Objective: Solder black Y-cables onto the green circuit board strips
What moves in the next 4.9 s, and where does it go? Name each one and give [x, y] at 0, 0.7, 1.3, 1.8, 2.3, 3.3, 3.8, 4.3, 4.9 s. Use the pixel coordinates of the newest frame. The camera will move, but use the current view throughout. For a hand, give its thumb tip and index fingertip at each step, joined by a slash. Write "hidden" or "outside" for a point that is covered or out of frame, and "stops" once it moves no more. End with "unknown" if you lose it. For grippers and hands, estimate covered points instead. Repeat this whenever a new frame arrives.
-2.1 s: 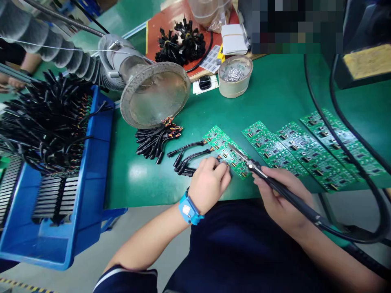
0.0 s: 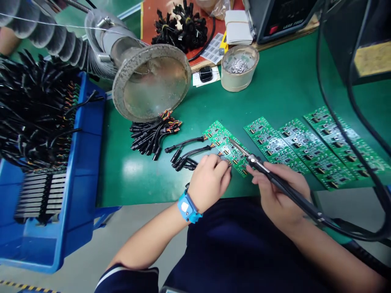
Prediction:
soldering iron: [286, 189] [311, 209] [320, 210] [314, 193] [309, 179] [279, 186] [315, 185] [336, 219] [327, 217]
black Y-cable: hidden hidden hidden hidden [147, 133] [230, 178] [214, 180] [231, 174] [231, 175]
left hand: [230, 170]/[229, 168] [232, 168]/[229, 167] [232, 167]/[229, 167] [199, 153]/[197, 145] [149, 142]/[151, 135] [245, 179]/[241, 181] [226, 180]/[228, 168] [234, 183]/[241, 174] [234, 182]/[240, 176]
right hand: [256, 178]/[262, 165] [272, 195]/[277, 188] [285, 194]/[290, 188] unknown

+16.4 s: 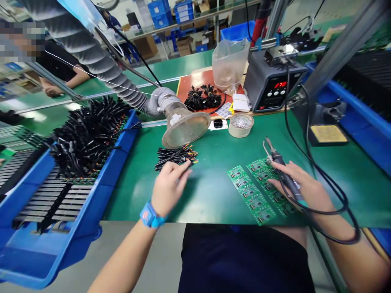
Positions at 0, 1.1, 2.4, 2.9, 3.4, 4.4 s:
black Y-cable: [180, 162] [230, 211] [220, 178] stops
left hand: [192, 173]/[194, 163] [239, 194]/[245, 195] [225, 179]/[224, 176] stops

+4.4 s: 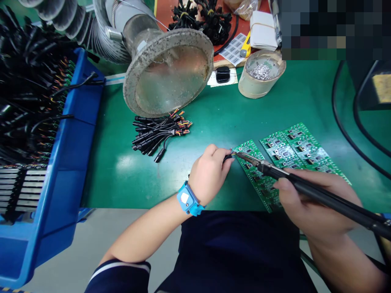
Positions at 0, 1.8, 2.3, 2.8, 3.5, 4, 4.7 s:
soldering iron: [312, 191] [320, 202] [307, 206] [315, 217] [314, 225] [314, 225] [306, 223]
black Y-cable: [225, 158] [210, 161] [211, 162] [211, 164] [221, 160] stops
right hand: [276, 179]/[286, 170] [282, 187]/[292, 179] [273, 188]/[279, 180] [287, 205]/[298, 198] [283, 211]/[300, 207] [284, 210]/[296, 205] [272, 204]/[274, 196]

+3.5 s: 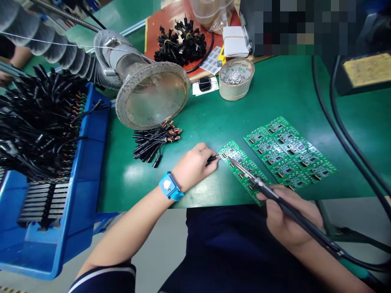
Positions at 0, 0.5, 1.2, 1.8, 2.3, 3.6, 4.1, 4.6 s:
soldering iron: [288, 210] [289, 210] [284, 209] [280, 206] [291, 209] [280, 205] [282, 194] [279, 188]
black Y-cable: [210, 160] [210, 159] [211, 158] [211, 159] [211, 160] [208, 164] [208, 162] [199, 170]
left hand: [218, 161]/[217, 157] [217, 163]/[219, 157] [213, 164]/[219, 158] [212, 164]/[220, 158] [214, 165]/[221, 159] [220, 161]/[215, 161] [210, 161]/[207, 154] [152, 144]/[152, 138]
right hand: [266, 201]/[272, 193] [266, 199]/[270, 193] [256, 196]/[255, 187] [254, 195]/[255, 183] [263, 197]/[269, 186] [255, 194]/[259, 185] [262, 194]/[276, 180] unknown

